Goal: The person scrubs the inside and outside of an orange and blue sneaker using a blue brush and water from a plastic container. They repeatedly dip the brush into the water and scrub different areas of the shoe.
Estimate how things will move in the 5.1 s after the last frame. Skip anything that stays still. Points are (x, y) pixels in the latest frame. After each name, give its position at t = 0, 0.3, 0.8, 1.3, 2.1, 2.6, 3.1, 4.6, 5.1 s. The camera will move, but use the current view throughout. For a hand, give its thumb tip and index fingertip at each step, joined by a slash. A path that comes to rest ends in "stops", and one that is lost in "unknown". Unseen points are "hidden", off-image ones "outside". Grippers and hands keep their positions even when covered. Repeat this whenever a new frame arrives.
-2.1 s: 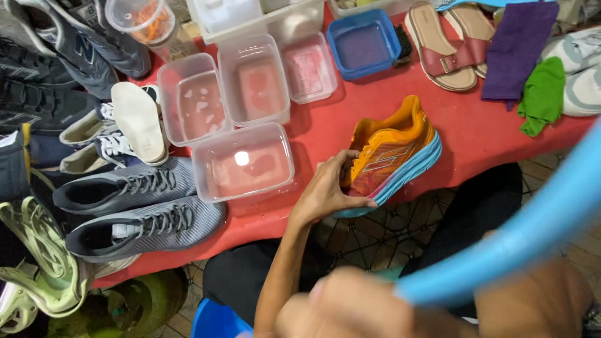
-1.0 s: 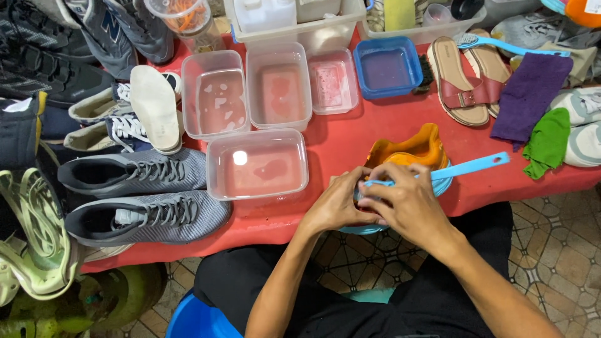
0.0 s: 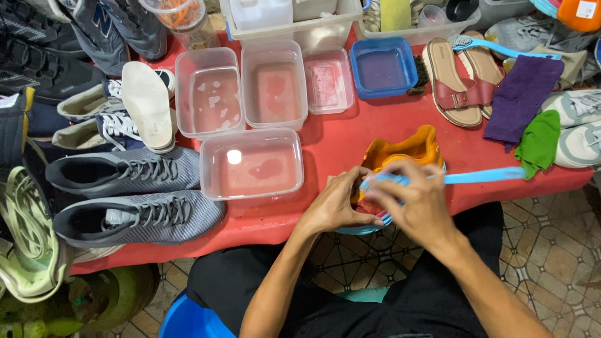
orange and blue sneaker: (393, 178) (386, 182) (392, 187) stops
light blue long-handled brush: (443, 179) (478, 172) (460, 184) (462, 184) (456, 185) (454, 186) (463, 186) (475, 171) (487, 137)
left hand: (378, 227)/(372, 177) (381, 226)/(372, 174) (388, 210)/(379, 180) (381, 199)/(383, 179) (365, 179)/(381, 180) (365, 174)/(380, 177) (364, 174)/(377, 176) (380, 186)/(389, 172) (376, 181)/(384, 171)
right hand: (371, 192)/(375, 188) (396, 169)/(398, 157) (387, 186)/(391, 174) (390, 183)/(392, 169) (378, 198)/(381, 190) (375, 201)/(377, 195) (387, 191)/(389, 186) (406, 164)/(409, 142) (541, 110)/(513, 87)

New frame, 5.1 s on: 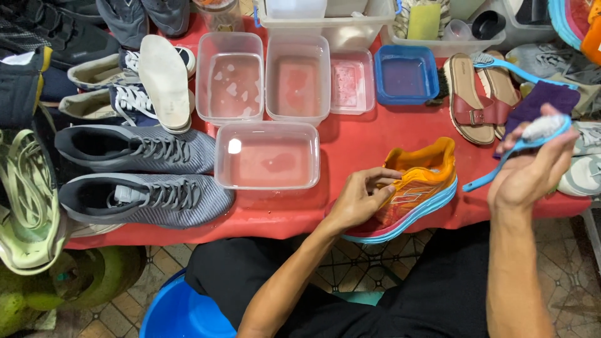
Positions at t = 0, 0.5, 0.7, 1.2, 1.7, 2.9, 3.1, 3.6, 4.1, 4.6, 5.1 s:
light blue long-handled brush: (512, 155) (471, 109) (353, 95) (263, 83) (281, 66) (330, 93) (414, 75) (446, 88) (441, 88) (454, 95) (501, 158)
left hand: (395, 186)/(403, 176) (391, 187)/(404, 178) (387, 187)/(403, 173) (395, 183)/(398, 174) (394, 183)/(403, 170) (390, 186)/(399, 172) (391, 186)/(401, 171) (388, 180)/(396, 165) (387, 181)/(395, 166) (386, 179)/(394, 164) (396, 183)/(403, 172)
right hand: (574, 135)/(545, 109) (462, 110)/(457, 122) (334, 96)/(316, 69) (239, 91)/(243, 92) (256, 77)/(252, 72) (306, 101)/(303, 89) (389, 66)/(390, 57) (420, 82)/(420, 76) (415, 84)/(416, 79) (438, 86)/(436, 74) (481, 145)/(484, 134)

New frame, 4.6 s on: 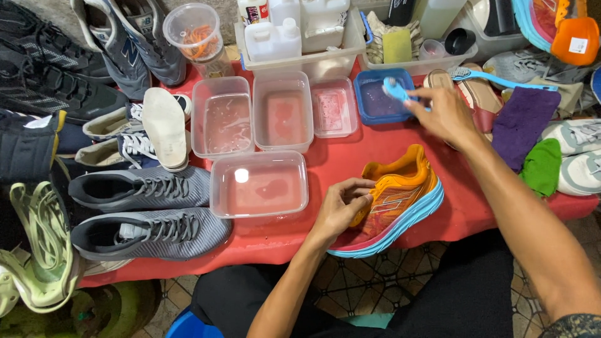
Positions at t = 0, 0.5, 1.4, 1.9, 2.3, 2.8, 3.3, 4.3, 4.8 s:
orange and blue sneaker: (394, 203) (396, 208) (432, 194) (414, 204) (377, 191) (371, 190) (376, 191) (385, 200) (382, 198)
light blue long-handled brush: (427, 111) (483, 166) (477, 228) (471, 224) (475, 233) (453, 238) (442, 253) (475, 237) (444, 243)
left hand: (369, 197)/(377, 182) (378, 200)/(383, 189) (451, 223)/(456, 213) (389, 192)/(395, 168) (352, 189)/(349, 164) (358, 196)/(337, 173) (382, 179)/(379, 170) (404, 213)/(370, 185) (395, 192)/(384, 179)
right hand: (410, 104)/(407, 94) (461, 155)/(463, 144) (466, 212)/(464, 204) (464, 218)/(463, 206) (459, 221)/(462, 203) (442, 221)/(437, 214) (438, 229)/(434, 222) (452, 220)/(457, 203) (427, 231)/(422, 213)

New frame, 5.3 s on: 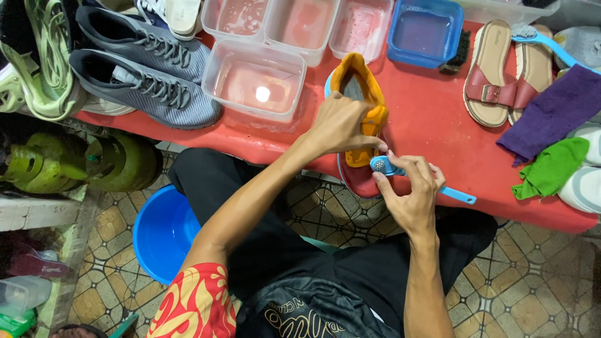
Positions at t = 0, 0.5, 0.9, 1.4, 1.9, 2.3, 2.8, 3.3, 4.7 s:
light blue long-handled brush: (423, 180) (417, 178) (428, 177) (412, 171) (408, 174) (438, 171) (438, 166) (430, 161) (417, 158)
left hand: (383, 145)/(360, 123) (378, 140)/(371, 124) (376, 133)/(378, 117) (379, 135)/(368, 123) (378, 128)/(362, 119) (376, 127)/(362, 121) (394, 134)/(361, 122) (385, 126)/(362, 124) (388, 127)/(363, 125)
right hand: (373, 176)/(386, 156) (361, 173)/(373, 155) (366, 165)/(380, 153) (353, 164)/(364, 151) (351, 160)/(363, 152) (378, 153)/(392, 146) (386, 159)/(399, 150) (380, 159)/(392, 147) (358, 157)/(370, 149)

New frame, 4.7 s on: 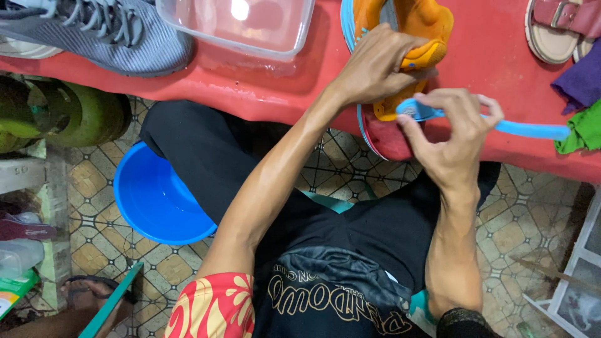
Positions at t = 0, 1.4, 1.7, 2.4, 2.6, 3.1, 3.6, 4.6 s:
light blue long-handled brush: (481, 121) (472, 121) (471, 111) (498, 109) (480, 111) (476, 126) (494, 122) (497, 141)
left hand: (440, 71)/(404, 67) (437, 69)/(408, 61) (435, 70)/(407, 62) (440, 69)/(404, 62) (417, 72)/(416, 70) (410, 68)/(408, 64) (428, 68)/(403, 61) (427, 92)/(401, 65)
right hand: (394, 116)/(413, 105) (383, 121)/(395, 108) (378, 120)/(389, 108) (393, 118)/(405, 107) (384, 121)/(395, 110) (390, 114)/(403, 107) (393, 108)/(405, 99) (406, 116)/(424, 111)

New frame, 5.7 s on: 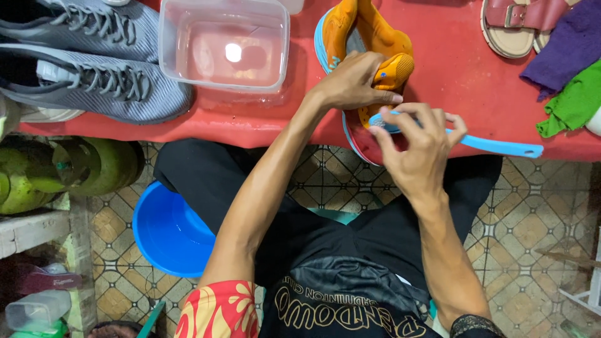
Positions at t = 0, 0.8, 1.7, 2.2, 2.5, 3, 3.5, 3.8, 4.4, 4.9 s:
light blue long-handled brush: (455, 137) (452, 130) (450, 135) (475, 129) (472, 112) (458, 106) (467, 105) (471, 105) (465, 112) (457, 118)
left hand: (403, 98)/(369, 77) (401, 99)/(375, 80) (404, 96)/(375, 82) (406, 98)/(386, 89) (393, 95)/(379, 88) (400, 93)/(386, 90) (399, 93)/(383, 88) (398, 92)/(378, 86) (403, 97)/(380, 87) (409, 86)/(395, 79)
right hand: (364, 127)/(375, 120) (362, 126)/(374, 120) (367, 124)/(378, 117) (390, 117)/(410, 112) (386, 126)/(399, 114) (385, 122)/(395, 109) (384, 125)/(396, 112) (379, 125)/(392, 115) (382, 121)/(399, 113) (373, 126)/(388, 119)

